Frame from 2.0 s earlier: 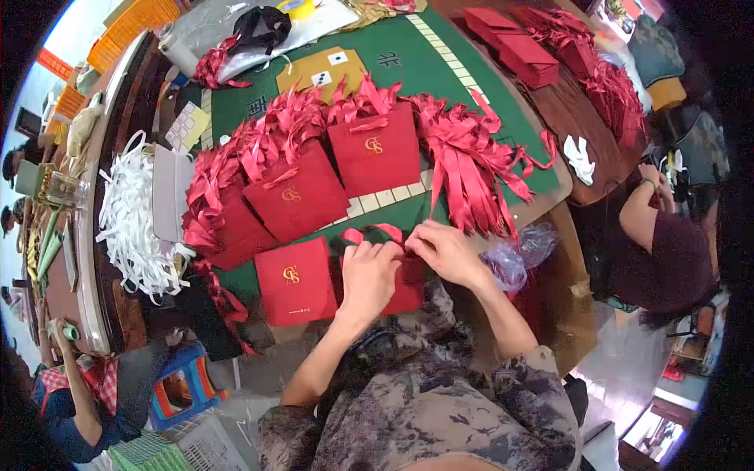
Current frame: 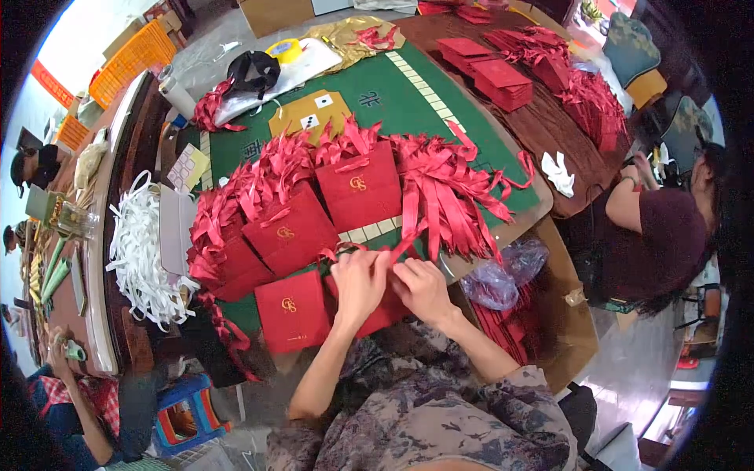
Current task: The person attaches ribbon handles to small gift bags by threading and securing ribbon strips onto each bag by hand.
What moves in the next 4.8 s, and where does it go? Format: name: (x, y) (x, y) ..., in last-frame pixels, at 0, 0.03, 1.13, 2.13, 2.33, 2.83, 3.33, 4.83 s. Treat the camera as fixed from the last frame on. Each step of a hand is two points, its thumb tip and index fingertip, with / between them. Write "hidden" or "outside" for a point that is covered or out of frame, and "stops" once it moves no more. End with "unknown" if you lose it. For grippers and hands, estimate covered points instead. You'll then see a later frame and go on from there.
red gift bag with gold logo: (377, 304) (377, 305) (366, 289) (374, 292) (379, 295) (384, 295) (387, 297) (396, 303)
red satin ribbon strip: (346, 246) (346, 246) (348, 247) (355, 244) (360, 246) (364, 248) (366, 250) hidden
red satin ribbon strip: (406, 239) (406, 240) (399, 266) (419, 267) (420, 263) (431, 278) (435, 276) (407, 315)
left hand: (376, 255)/(374, 255) (381, 255)/(379, 258) (400, 291)/(411, 280) (349, 278)/(349, 268) (355, 283)/(353, 273) (359, 284)/(360, 279) (363, 287)/(363, 282) (369, 289)/(367, 282)
right hand: (395, 277)/(399, 271) (394, 280)/(397, 272) (401, 293)/(393, 282) (378, 275)/(378, 269) (387, 277)/(388, 269) (378, 287)/(384, 281) (377, 293)/(384, 287) (380, 247)/(386, 253)

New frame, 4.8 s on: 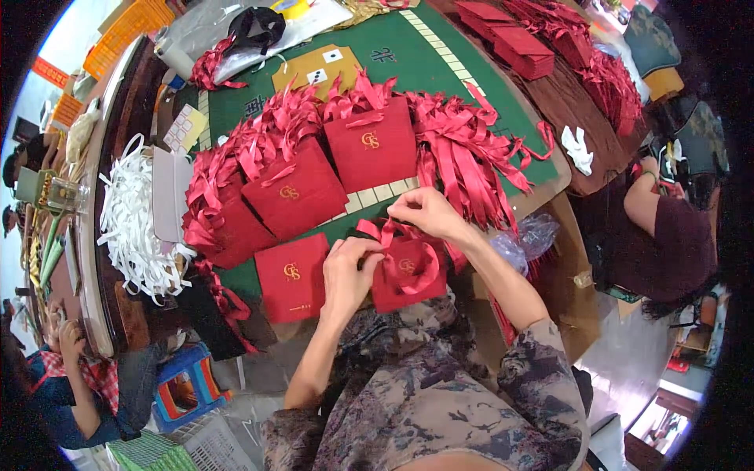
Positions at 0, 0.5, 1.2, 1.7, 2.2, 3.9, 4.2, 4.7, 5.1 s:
red gift bag with gold logo: (408, 271) (407, 278) (411, 275) (417, 273) (412, 246) (374, 158) stops
red gift bag with gold logo: (292, 279) (292, 279) (292, 279) (292, 279) (292, 279) (306, 277) (310, 279) (389, 269) (386, 267)
red satin ribbon strip: (418, 285) (413, 288) (413, 280) (421, 279) (424, 255) (368, 129) stops
red satin ribbon strip: hidden hidden hidden hidden hidden hidden hidden (445, 175) (448, 208)
left hand: (379, 255)/(377, 247) (393, 231)/(384, 220) (393, 231)/(389, 224) (399, 231)/(396, 227) (409, 272)/(382, 230) (310, 254)/(298, 236) (313, 253)/(305, 249) (390, 235)/(384, 234) (387, 228)/(380, 223)
right hand: (392, 210)/(398, 217) (406, 235)/(414, 228) (406, 218)/(408, 213) (407, 225)/(407, 222) (432, 180)/(428, 181) (407, 184)/(411, 174) (407, 233)/(410, 218) (458, 190)/(463, 182) (460, 240)/(476, 233)

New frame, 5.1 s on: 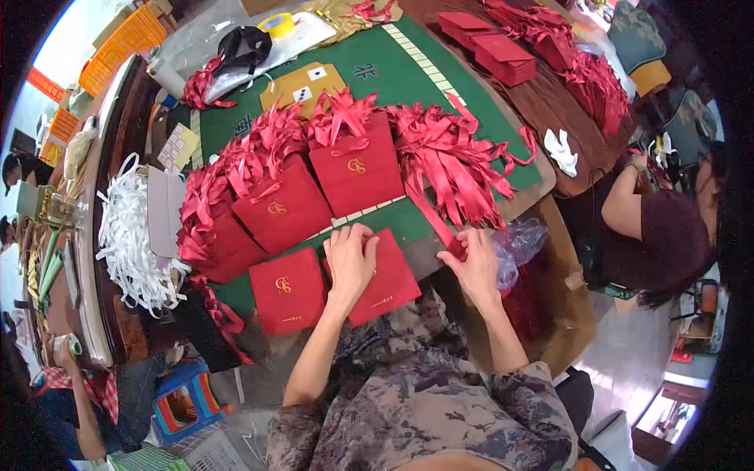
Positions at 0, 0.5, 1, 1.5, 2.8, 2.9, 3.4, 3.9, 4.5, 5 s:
red satin ribbon strip: (434, 218) (430, 215) (431, 230) (422, 223) (399, 219) (399, 220) (401, 222) (403, 219) (403, 208) (396, 213)
left hand: (374, 239)/(367, 235) (417, 267)/(410, 255) (405, 266)/(410, 263) (392, 264)/(388, 261) (369, 256)/(367, 248) (369, 257)/(368, 250) (371, 257)/(370, 251) (378, 260)/(378, 253) (382, 265)/(385, 262) (374, 251)/(374, 246)
right hand: (447, 248)/(462, 241) (439, 237)/(447, 241) (440, 209)/(445, 214) (408, 264)/(402, 252) (389, 257)/(394, 254) (388, 258)/(396, 256) (387, 261)/(394, 257) (389, 263)/(397, 255) (388, 254)/(392, 249) (375, 224)/(379, 223)

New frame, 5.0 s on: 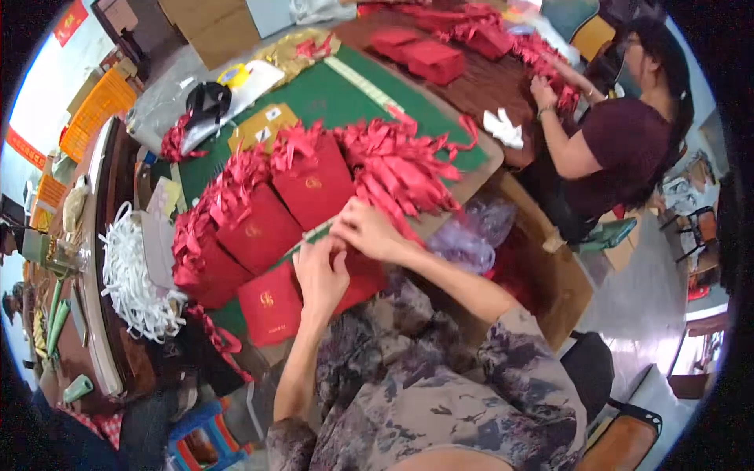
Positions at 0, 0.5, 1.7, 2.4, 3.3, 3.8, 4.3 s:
red gift bag with gold logo: (352, 274) (331, 267) stops
red satin ribbon strip: (351, 218) (364, 239) stops
crumpled cream tissue: hidden hidden hidden hidden (388, 302) (335, 317) hidden
left hand: (338, 254)/(337, 249) (329, 338)/(329, 328) (339, 416)/(341, 418) (454, 334)/(448, 332) (361, 285)/(381, 284) (323, 324)/(313, 313) outside
right hand: (334, 230)/(339, 230) (445, 322)/(448, 321) (464, 335)/(462, 338) (456, 328)/(451, 326) (406, 300)/(396, 289) (353, 322)/(349, 290) outside

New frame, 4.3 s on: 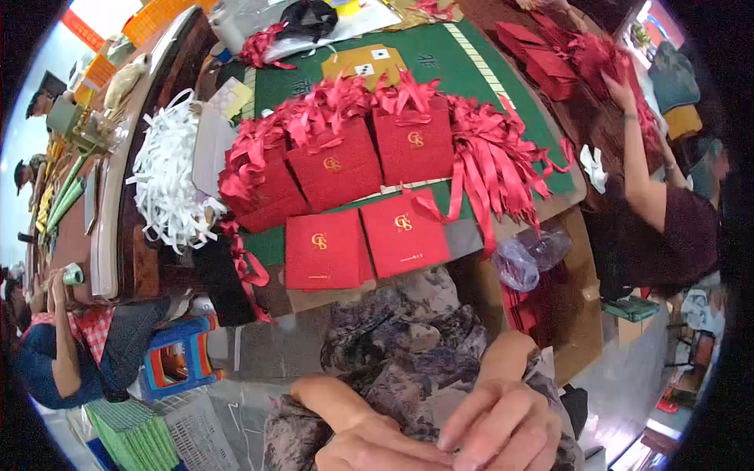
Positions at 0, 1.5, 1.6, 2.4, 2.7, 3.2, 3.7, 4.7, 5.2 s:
crumpled cream tissue: hidden (464, 331) (474, 311) hidden hidden hidden hidden hidden hidden
left hand: outside (436, 378)/(439, 368) (450, 344)/(452, 333) (474, 337)/(472, 332) (473, 337)/(470, 334) (447, 328)/(445, 321) (292, 384)/(292, 377) (286, 417)/(286, 413) (310, 406)/(311, 402)
right hand: outside (477, 348)/(482, 339) (481, 323)/(487, 312) (468, 334)/(472, 332) (471, 340)/(474, 335) (488, 345)/(482, 344) (467, 386)/(468, 376) (483, 367)/(488, 362) (476, 370)/(480, 366)

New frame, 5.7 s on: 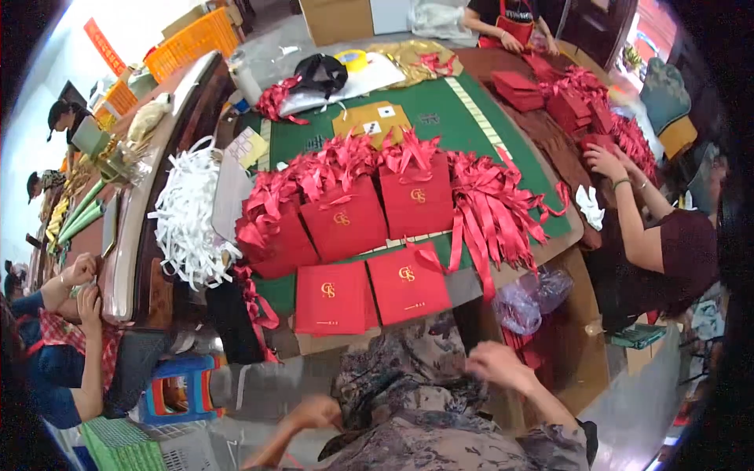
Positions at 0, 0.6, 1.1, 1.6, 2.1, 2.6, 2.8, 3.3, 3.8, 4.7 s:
red gift bag with gold logo: (408, 283) (402, 285) (409, 292) (413, 294) (414, 300) (419, 285) (410, 287) (408, 286) (408, 286) (414, 296)
red satin ribbon strip: (452, 268) (452, 268) (442, 245) (434, 250) (446, 278) (469, 274) (473, 287) (470, 272) (441, 274) (458, 276)
left hand: (337, 417)/(335, 413) (362, 304)/(361, 283) (401, 276)/(391, 253) (414, 282)/(409, 264) (410, 272)/(398, 264) (431, 254)/(423, 247) (428, 245)/(423, 235) (472, 281)/(465, 284) (451, 292)/(449, 290) (387, 277)/(387, 266)
right hand: (473, 370)/(476, 366) (415, 286)/(424, 249) (424, 256)/(426, 244) (415, 252)/(416, 253) (435, 293)/(440, 257) (498, 284)/(498, 281) (522, 284)/(522, 284) (483, 288)/(484, 281) (468, 282)/(465, 273) (408, 280)/(412, 275)

